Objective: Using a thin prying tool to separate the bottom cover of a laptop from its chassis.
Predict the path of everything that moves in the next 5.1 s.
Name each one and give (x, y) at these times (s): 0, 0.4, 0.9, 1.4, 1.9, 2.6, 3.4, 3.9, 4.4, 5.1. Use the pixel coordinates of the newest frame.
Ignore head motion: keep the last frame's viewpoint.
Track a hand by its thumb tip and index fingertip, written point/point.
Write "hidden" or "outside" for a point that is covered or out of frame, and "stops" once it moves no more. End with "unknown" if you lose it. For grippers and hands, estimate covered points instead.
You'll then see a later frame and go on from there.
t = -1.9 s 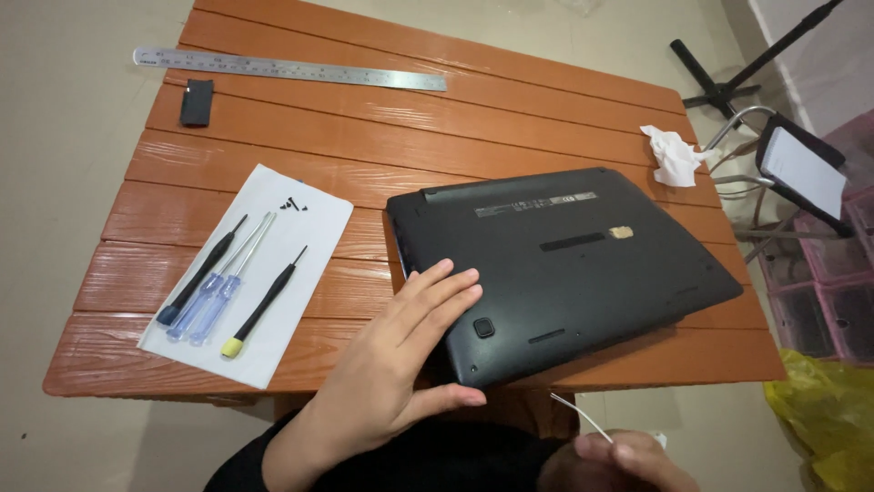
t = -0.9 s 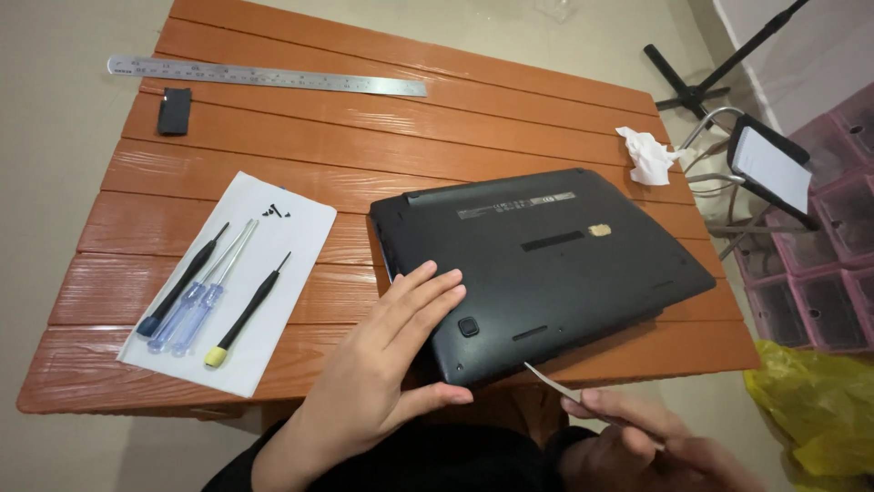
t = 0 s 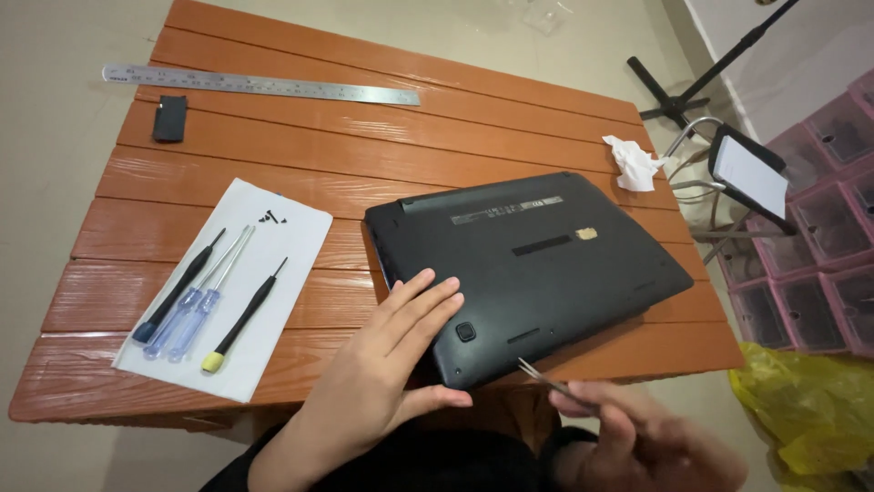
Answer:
black laptop: (529, 272) (529, 270) (530, 270) (535, 269) (534, 270) (534, 265) (540, 265) (531, 260) (522, 263) (511, 263)
metal tweezers: (572, 396) (558, 406) (568, 382) (543, 409) (549, 397) (564, 397) (523, 377) (534, 385) (545, 390) (529, 398)
left hand: (471, 400)/(459, 299) (471, 397)/(458, 298) (471, 398)/(458, 300) (473, 397)/(462, 299) (471, 399)/(459, 301) (470, 398)/(460, 298) (479, 398)/(466, 301) (479, 396)/(463, 297) (474, 404)/(455, 302) (459, 398)/(479, 381)
right hand: (624, 396)/(642, 430) (606, 466)/(556, 423) (633, 391)/(643, 392) (557, 448)/(551, 417) (647, 452)/(605, 410) (584, 422)/(594, 417) (571, 421)/(539, 379) (529, 395)/(550, 447) (547, 424)/(546, 386) (518, 402)/(524, 399)

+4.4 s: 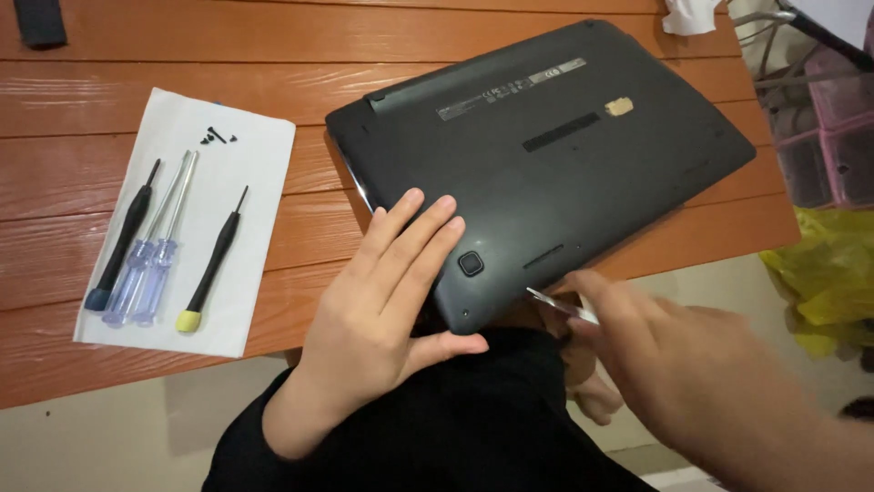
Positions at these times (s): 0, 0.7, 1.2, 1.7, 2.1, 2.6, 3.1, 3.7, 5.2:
black laptop: (544, 164) (529, 168) (527, 171) (527, 171) (532, 169) (530, 165) (530, 165) (527, 164) (514, 167)
metal tweezers: (574, 310) (558, 333) (554, 342) (528, 310) (528, 308) (573, 309) (553, 305) (551, 300) (549, 295)
left hand: (492, 347)/(456, 227) (471, 352)/(495, 325) (464, 355)/(491, 329) (491, 318)/(480, 263) (491, 304)/(484, 257) (486, 301)/(477, 255) (487, 301)/(479, 255) (487, 301)/(477, 254) (476, 307)/(468, 259)
right hand: (578, 349)/(574, 304) (545, 340)/(552, 333) (546, 345)/(547, 332) (568, 330)/(535, 317) (571, 315)/(534, 309) (593, 329)/(582, 303) (567, 316)/(549, 291) (558, 308)/(554, 288) (560, 313)/(556, 297)

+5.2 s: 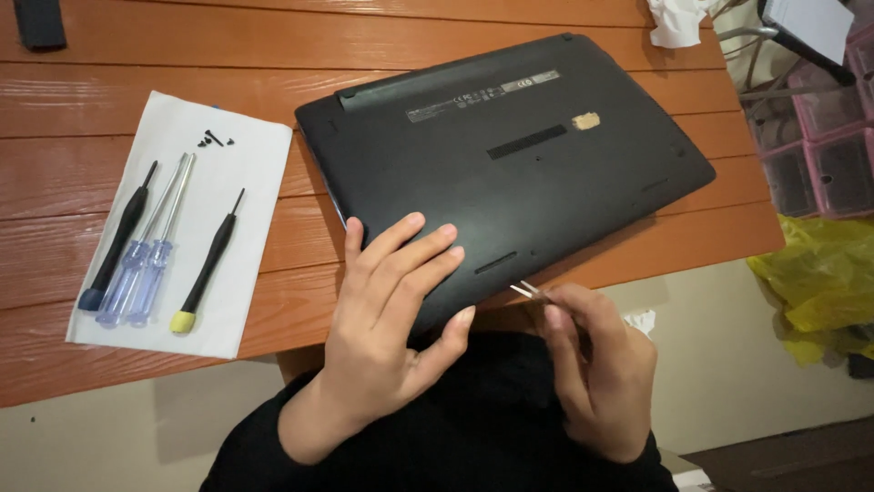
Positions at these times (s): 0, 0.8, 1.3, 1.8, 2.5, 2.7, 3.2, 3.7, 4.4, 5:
black laptop: (504, 171) (496, 174) (501, 174) (500, 175) (500, 177) (499, 180) (493, 184) (489, 186) (494, 187) (489, 197)
metal tweezers: (539, 297) (505, 308) (504, 331) (512, 325) (502, 335) (500, 342) (500, 364) (492, 348) (478, 330) (479, 330)
left hand: (468, 307)/(460, 260) (458, 311)/(451, 263) (467, 309)/(456, 270) (465, 304)/(454, 272) (465, 307)/(453, 275) (463, 308)/(454, 279) (377, 341)/(387, 329) (414, 359)/(432, 339) (450, 357)/(456, 319) (425, 368)/(441, 331)
right hand: (550, 313)/(546, 298) (511, 342)/(517, 318) (532, 355)/(513, 381) (539, 347)/(536, 377) (514, 359)/(500, 381) (509, 354)/(492, 363) (506, 358)/(483, 380) (497, 349)/(489, 384) (486, 339)/(487, 383) (483, 344)/(488, 386)

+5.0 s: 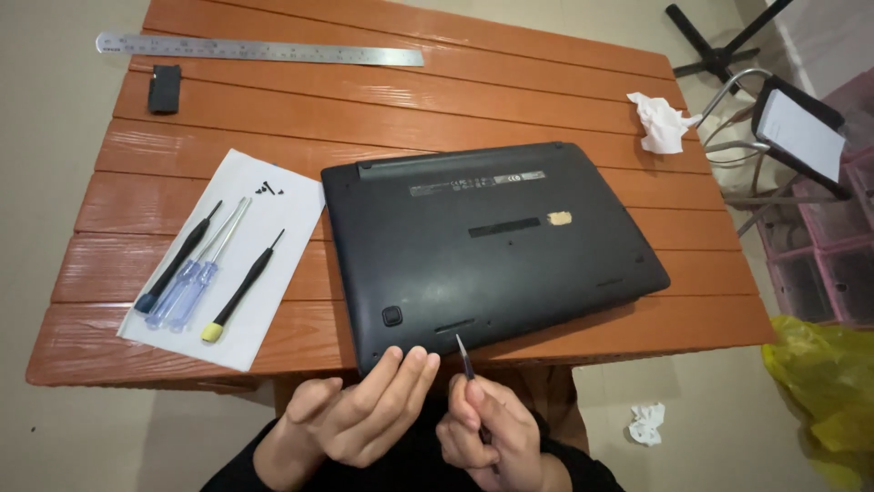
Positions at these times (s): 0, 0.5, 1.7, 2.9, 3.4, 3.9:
metal tweezers: (470, 372) (457, 378) (463, 386) (494, 364) (477, 375) (477, 375)
left hand: (415, 388)/(434, 360) (431, 372)/(430, 359) (433, 354)/(411, 335) (433, 399)/(448, 374) (445, 358)/(456, 340) (424, 357)/(445, 338)
right hand: (472, 385)/(472, 426) (451, 395)/(445, 430) (461, 397)/(462, 437) (485, 374)/(478, 409) (471, 391)/(466, 425) (477, 388)/(474, 425)

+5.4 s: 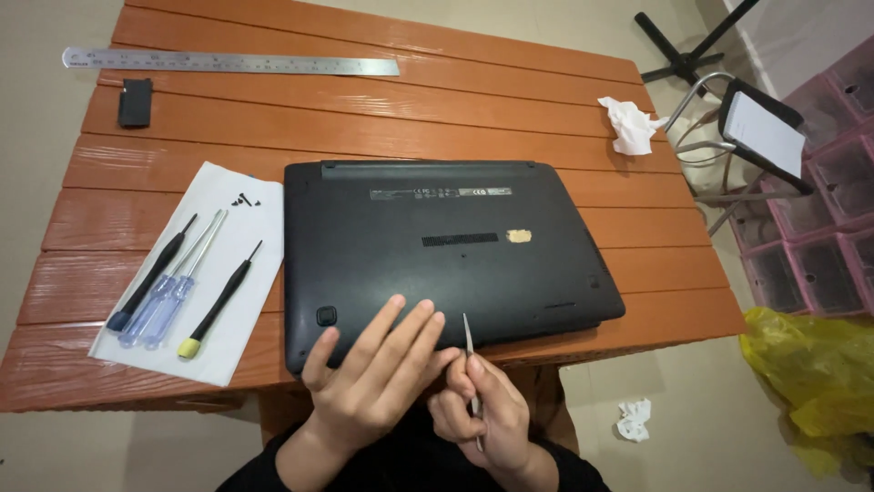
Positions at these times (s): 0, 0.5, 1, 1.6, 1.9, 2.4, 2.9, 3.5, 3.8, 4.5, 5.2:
metal tweezers: (471, 355) (506, 365) (506, 352) (507, 353) (502, 365) (524, 374) (531, 354) (517, 361) (517, 365) (553, 375) (546, 363)
left hand: (454, 347)/(444, 322) (456, 338)/(435, 324) (453, 335)/(432, 325) (493, 350)/(498, 325) (474, 353)/(486, 338) (472, 353)/(485, 341) (471, 357)/(487, 345) (516, 364)/(519, 341) (518, 359)/(514, 345) (520, 352)/(514, 344) (495, 313)/(509, 270)
right hand: (476, 359)/(467, 401) (507, 374)/(502, 413) (509, 354)/(504, 395) (506, 362)/(495, 399) (504, 373)/(499, 412) (530, 383)/(525, 420) (537, 362)/(525, 399) (518, 372)/(506, 408) (521, 377)/(509, 412) (556, 383)/(545, 418) (549, 369)/(535, 403)

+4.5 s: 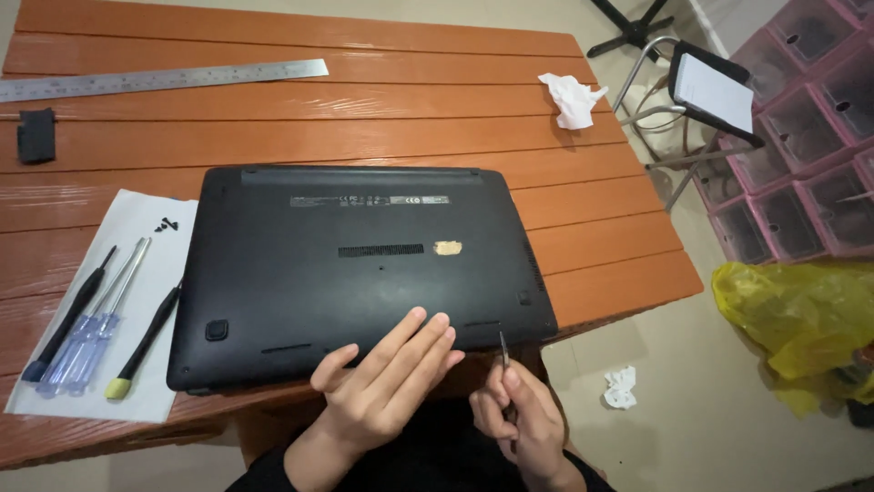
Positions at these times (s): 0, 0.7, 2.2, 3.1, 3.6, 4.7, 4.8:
left hand: (459, 346)/(452, 338) (429, 309)/(441, 263) (493, 351)/(471, 298) (488, 339)/(462, 288) (489, 340)/(462, 290) (496, 345)/(464, 288) (496, 346)/(464, 290)
right hand: (509, 370)/(502, 406) (501, 357)/(491, 392) (496, 366)/(478, 395) (492, 379)/(496, 353) (500, 377)/(503, 354) (521, 370)/(523, 354) (520, 370)/(521, 354)

